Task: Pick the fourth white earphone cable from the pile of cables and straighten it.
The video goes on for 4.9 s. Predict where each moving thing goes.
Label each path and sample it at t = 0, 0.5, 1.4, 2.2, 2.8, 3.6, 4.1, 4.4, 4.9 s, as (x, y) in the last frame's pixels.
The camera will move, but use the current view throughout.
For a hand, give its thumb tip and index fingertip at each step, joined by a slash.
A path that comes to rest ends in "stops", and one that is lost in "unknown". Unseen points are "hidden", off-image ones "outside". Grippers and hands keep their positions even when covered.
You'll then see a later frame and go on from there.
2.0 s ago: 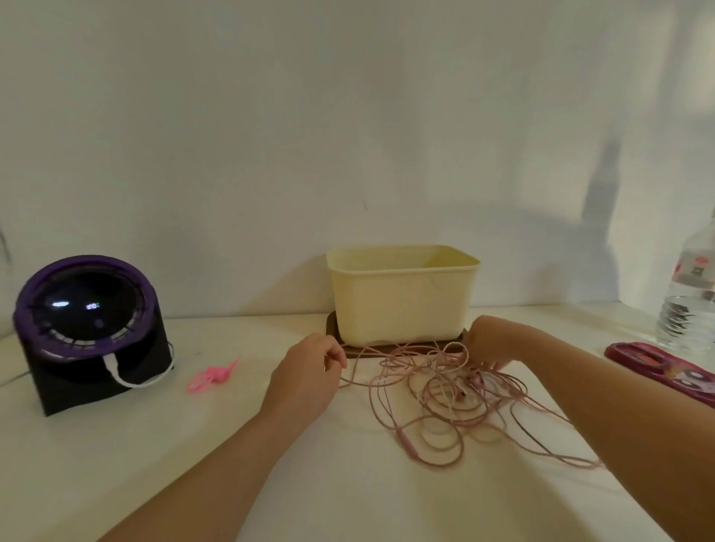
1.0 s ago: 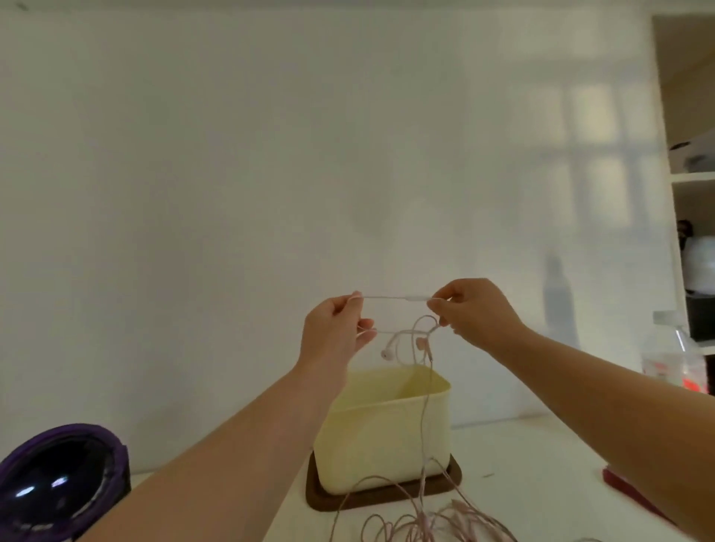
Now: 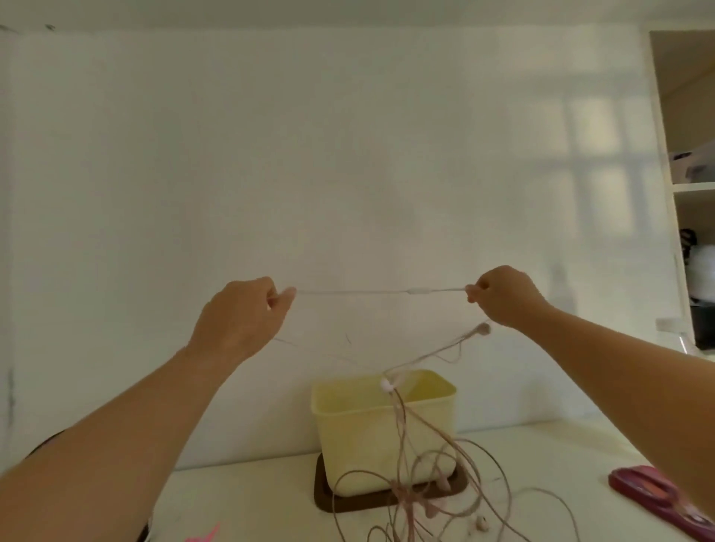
white earphone cable: (402, 292) (404, 329) (382, 416) (398, 372) (387, 353) (426, 430) (413, 447) (405, 447) (401, 412)
tangled pile of pink earphone cables: (422, 486) (412, 470) (410, 522) (406, 503) (439, 501) (429, 530) (427, 534) (426, 531) (401, 534)
left hand: (290, 281)/(269, 307) (293, 348)/(281, 342) (361, 390)/(361, 399) (306, 291)/(328, 278) (312, 356)/(317, 364) (357, 397)/(366, 421) (348, 423)/(356, 444) (356, 389)/(364, 410) (343, 352)/(333, 377)
right hand: (470, 287)/(476, 306) (473, 312)/(467, 319) (417, 352)/(414, 388) (441, 358)/(455, 380) (455, 373)/(476, 381) (407, 325)/(396, 354) (419, 322)/(406, 341) (414, 342)/(416, 376) (428, 339)/(444, 370)

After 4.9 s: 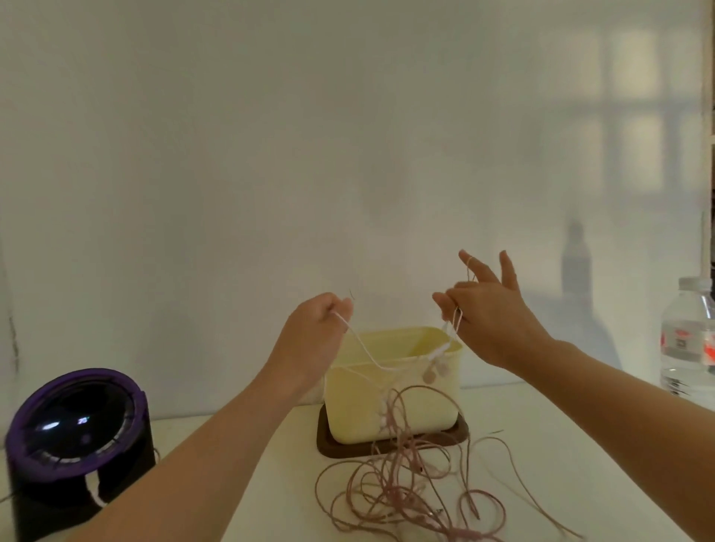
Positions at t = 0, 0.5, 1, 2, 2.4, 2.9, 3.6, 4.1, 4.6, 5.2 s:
white earphone cable: (408, 363) (454, 319) (458, 284) (433, 394) (412, 390) (409, 384) (418, 378) (403, 376) (384, 368) (412, 269)
tangled pile of pink earphone cables: (402, 478) (392, 475) (383, 459) (392, 462) (405, 455) (397, 462) (393, 462) (385, 466) (420, 455) (374, 483)
left hand: (348, 302)/(338, 326) (356, 377)/(357, 405) (377, 311)/(381, 341) (391, 359)/(395, 343) (387, 348)/(392, 345) (399, 365)/(411, 368) (388, 368)/(387, 348) (358, 349)/(363, 325) (337, 310)/(346, 300) (299, 293)/(317, 304)
right hand: (439, 290)/(453, 324) (468, 282)/(486, 320) (456, 247)/(446, 246) (394, 341)/(421, 339) (401, 331)/(429, 328) (394, 333)/(426, 339) (406, 332)/(441, 338) (404, 356)/(423, 358) (432, 301)/(451, 313) (497, 252)/(509, 254)

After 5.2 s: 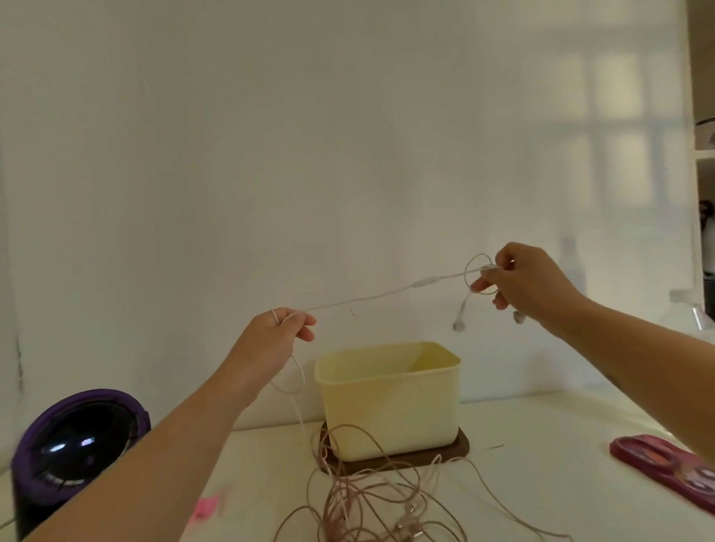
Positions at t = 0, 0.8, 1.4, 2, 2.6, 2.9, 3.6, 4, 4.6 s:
white earphone cable: (408, 287) (303, 316) (365, 388) (390, 379) (396, 289) (373, 330) (327, 383) (364, 332) (321, 362)
tangled pile of pink earphone cables: (374, 501) (367, 499) (435, 457) (509, 461) (482, 492) stops
left hand: (299, 312)/(316, 322) (272, 215)/(303, 223) (309, 290)/(314, 310) (331, 300)/(346, 318) (327, 283)/(345, 299) (272, 282)/(294, 280) (273, 441)/(260, 450) (266, 403)/(247, 429) (324, 318)/(351, 337)
right hand: (489, 270)/(500, 271) (342, 413)/(353, 430) (446, 333)/(460, 354) (457, 329)/(462, 336) (456, 274)/(453, 287) (415, 271)/(397, 270) (339, 358)/(358, 358) (353, 305)/(340, 305) (350, 296)/(314, 273)

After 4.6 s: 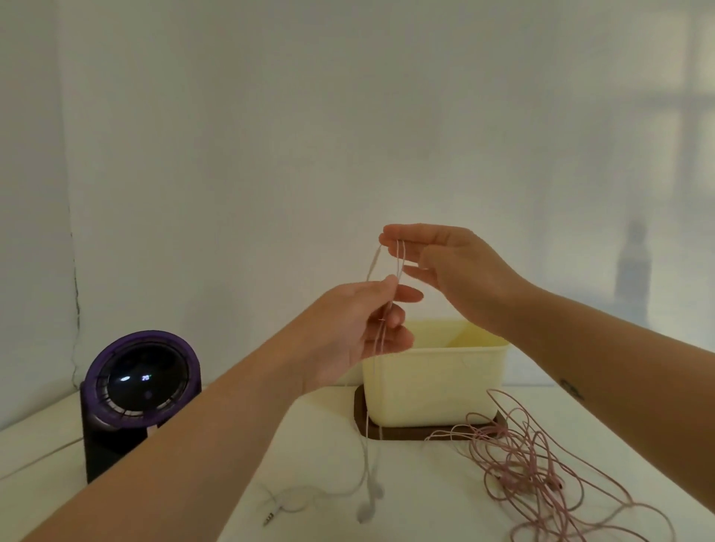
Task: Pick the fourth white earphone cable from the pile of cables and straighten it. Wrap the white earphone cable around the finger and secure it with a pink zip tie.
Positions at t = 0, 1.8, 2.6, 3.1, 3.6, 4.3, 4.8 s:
white earphone cable: (385, 324) (364, 332) (368, 361) (399, 369) (357, 324) (379, 358) (366, 343)
left hand: (396, 278)/(422, 301) (364, 295)/(391, 296) (364, 338)/(384, 339) (400, 344)/(427, 353) (347, 297)/(373, 287) (376, 328)/(399, 346) (357, 311)/(386, 320)
right hand: (419, 260)/(383, 233) (363, 331)/(366, 345) (373, 329)/(380, 352) (389, 305)/(395, 326) (371, 336)/(373, 367) (390, 304)/(392, 329) (381, 322)/(395, 348)

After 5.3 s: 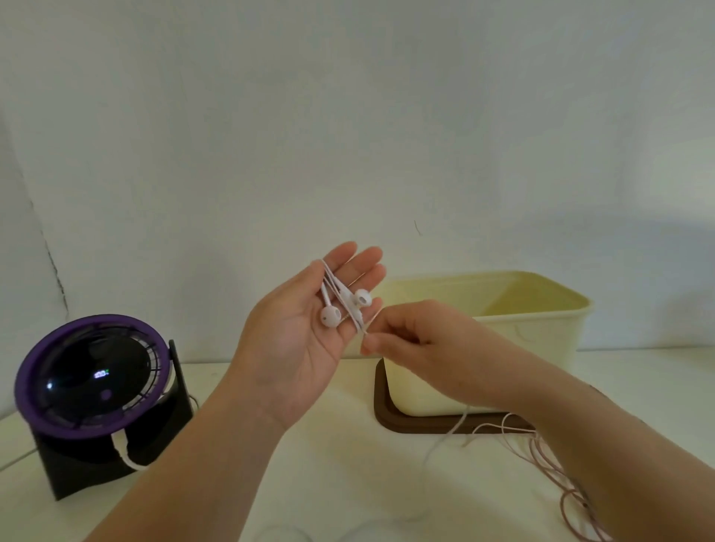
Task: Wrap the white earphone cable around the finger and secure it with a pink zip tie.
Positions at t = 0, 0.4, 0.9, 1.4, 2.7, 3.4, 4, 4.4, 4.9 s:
white earphone cable: (343, 300) (384, 343) (357, 291) (392, 356) (342, 300) (366, 329) (378, 346) (384, 343) (372, 320)
left hand: (320, 259)/(357, 248) (375, 303)/(419, 325) (348, 256)/(401, 240) (391, 312)/(442, 349) (325, 260)/(373, 257) (363, 274)/(366, 303) (375, 304)/(364, 347) (382, 295)/(365, 337) (369, 275)/(385, 303)
right hand: (360, 332)/(369, 361) (399, 266)/(401, 311) (368, 312)/(383, 351) (397, 267)/(401, 297) (362, 346)/(362, 382) (374, 308)/(378, 349) (388, 316)/(362, 300) (387, 347)/(383, 346) (383, 305)/(391, 316)

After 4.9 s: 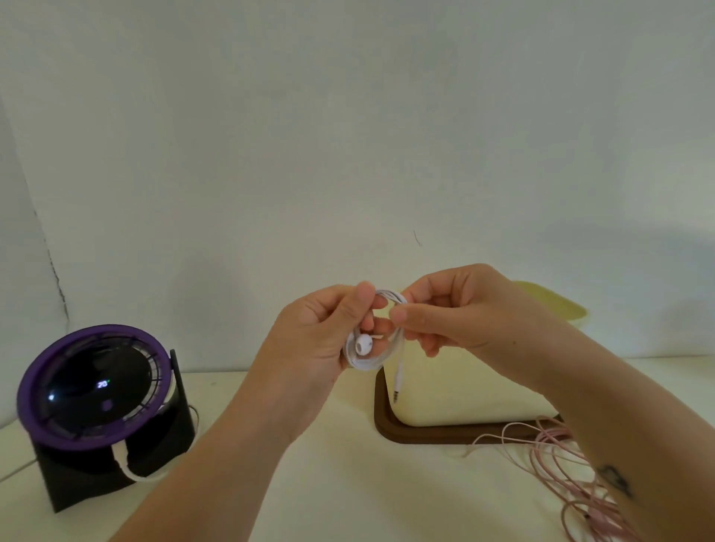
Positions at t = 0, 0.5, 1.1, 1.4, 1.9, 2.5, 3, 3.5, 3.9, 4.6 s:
white earphone cable: (373, 332) (385, 328) (384, 355) (381, 367) (302, 427) (210, 415) (225, 433) (227, 435) (219, 437) (301, 251)
pink zip tie: (252, 459) (252, 459) (252, 459) (252, 459) (252, 459) (252, 459) (249, 460) (251, 459) (270, 439) (356, 270)
left hand: (370, 288)/(386, 315) (377, 295)/(399, 331) (396, 329)/(417, 359) (396, 358)/(412, 375) (320, 409)/(330, 435) (205, 423)/(207, 441) (220, 443)/(236, 451) (223, 446)/(220, 464) (217, 450)/(226, 465) (313, 258)/(346, 270)
right hand: (384, 316)/(392, 327) (392, 305)/(388, 316) (376, 308)/(385, 326) (388, 336)/(401, 343) (308, 393)/(308, 389) (212, 412)/(210, 405) (232, 466)/(245, 456) (242, 466)/(245, 460) (268, 446)/(264, 442) (347, 277)/(338, 269)

